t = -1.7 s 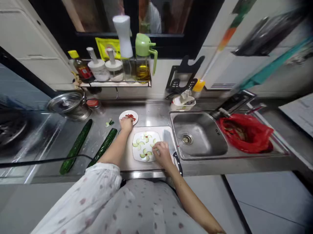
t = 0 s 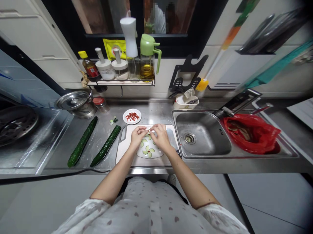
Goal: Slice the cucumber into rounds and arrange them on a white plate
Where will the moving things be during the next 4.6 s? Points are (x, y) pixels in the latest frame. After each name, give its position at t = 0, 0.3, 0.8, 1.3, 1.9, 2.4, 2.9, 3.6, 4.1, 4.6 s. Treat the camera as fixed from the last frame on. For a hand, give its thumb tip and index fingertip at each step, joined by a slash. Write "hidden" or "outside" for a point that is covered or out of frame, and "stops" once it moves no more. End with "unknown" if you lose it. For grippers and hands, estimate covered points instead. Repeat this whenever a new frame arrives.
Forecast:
small red chili piece: (149, 131) (147, 133) (144, 137) hidden hidden hidden hidden (141, 141) stops
left hand: (148, 131)/(146, 129) (148, 133)/(146, 131) (142, 135)/(141, 133) (136, 138)/(136, 136) (139, 139)/(137, 137) (139, 140)/(138, 137) (139, 141)/(138, 137) (138, 139)/(137, 136) (137, 138)/(135, 135) unknown
right hand: (151, 132)/(148, 131) (150, 134)/(148, 134) (146, 137)/(145, 138) (143, 140)/(142, 141) (143, 141)/(142, 141) (143, 140)/(142, 141) (143, 140)/(142, 140) (145, 138)/(144, 139) (152, 136)/(150, 135) (166, 152)/(167, 148)

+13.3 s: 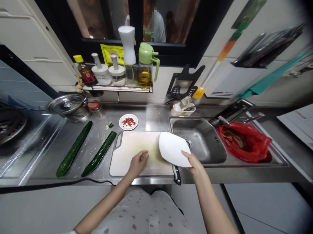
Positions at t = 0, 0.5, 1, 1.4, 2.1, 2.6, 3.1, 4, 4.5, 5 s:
empty white square plate: (174, 150) (158, 135) (153, 126) (151, 124) stops
shorter cucumber with cut end: (100, 154) (100, 154) (100, 154) (100, 154) (100, 154) (100, 154) (100, 155) (104, 152) (114, 156) (111, 160)
black-handled kitchen knife: (175, 170) (175, 170) (175, 170) (175, 170) (175, 170) (175, 170) (175, 170) (172, 151) (176, 157) (181, 161)
left hand: (147, 155)/(148, 152) (148, 140)/(145, 137) (145, 132)/(144, 128) (142, 132)/(142, 129) (142, 131)/(142, 129) (143, 130)/(139, 125) (115, 137)/(113, 132) (114, 147)/(113, 137) (123, 157)/(127, 145) (123, 159)/(124, 147)
right hand: (180, 152)/(180, 149) (167, 138)/(167, 134) (160, 128)/(163, 125) (159, 126)/(163, 124) (158, 127)/(163, 124) (158, 126)/(162, 124) (169, 137)/(170, 135) (170, 157)/(174, 157) (170, 157)/(175, 157) (172, 154)/(175, 155)

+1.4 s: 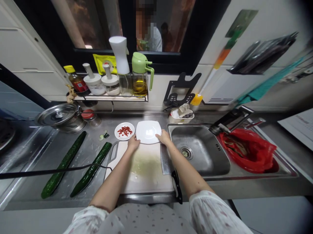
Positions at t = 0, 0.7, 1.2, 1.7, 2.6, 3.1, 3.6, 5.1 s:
shorter cucumber with cut end: (93, 170) (93, 170) (93, 170) (92, 170) (96, 166) (108, 171) (104, 175) (107, 178)
black-handled kitchen knife: (171, 170) (171, 170) (171, 170) (171, 170) (170, 168) (170, 168) (172, 167) (136, 165)
left hand: (139, 141)/(139, 138) (138, 140)/(139, 138) (139, 140)/(136, 134) (110, 148)/(107, 143) (108, 160)/(107, 148) (118, 171)/(122, 157) (117, 173)/(119, 160) (128, 168)/(131, 161)
right hand: (156, 135)/(161, 132) (156, 135)/(161, 132) (156, 135)/(160, 132) (167, 147)/(168, 145) (169, 170)/(173, 169) (169, 169)/(174, 169) (171, 166)/(174, 167) (141, 171)/(140, 170)

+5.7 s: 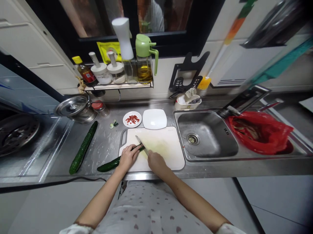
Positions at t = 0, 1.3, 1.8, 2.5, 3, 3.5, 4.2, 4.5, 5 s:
right hand: (151, 157)/(149, 156) (150, 156)/(148, 155) (149, 155)/(146, 154) (148, 153)/(145, 152) (147, 152)/(144, 150) (152, 160)/(149, 159) (146, 152)/(144, 150) (151, 159)/(148, 157) (148, 155)/(145, 153)

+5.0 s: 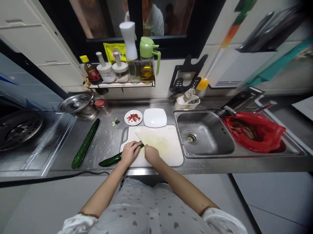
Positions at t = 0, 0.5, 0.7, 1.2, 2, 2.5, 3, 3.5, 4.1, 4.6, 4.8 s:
black-handled kitchen knife: (144, 146) (144, 144) (146, 147) (151, 149) (160, 148) (162, 147) (165, 145) (167, 145) (166, 145) (155, 144) (154, 146)
round cucumber slice: hidden hidden hidden hidden (148, 142) (143, 134) (132, 131) stops
left hand: (139, 147)/(141, 142) (139, 147)/(141, 142) (139, 147)/(141, 143) (139, 146)/(140, 141) (147, 143)/(146, 138) (140, 134)/(139, 134) (130, 130)/(129, 130) (130, 130)/(130, 130) (131, 132)/(131, 131) (139, 145)/(140, 143) (139, 146)/(141, 143)
right hand: (148, 151)/(146, 149) (148, 149)/(146, 147) (150, 152)/(148, 151) (155, 153)/(154, 152) (158, 149)/(156, 142) (164, 150)/(163, 143) (168, 150)/(167, 143) (169, 151)/(169, 144) (168, 148)/(167, 144) (157, 147)/(157, 148) (153, 147)/(153, 150)

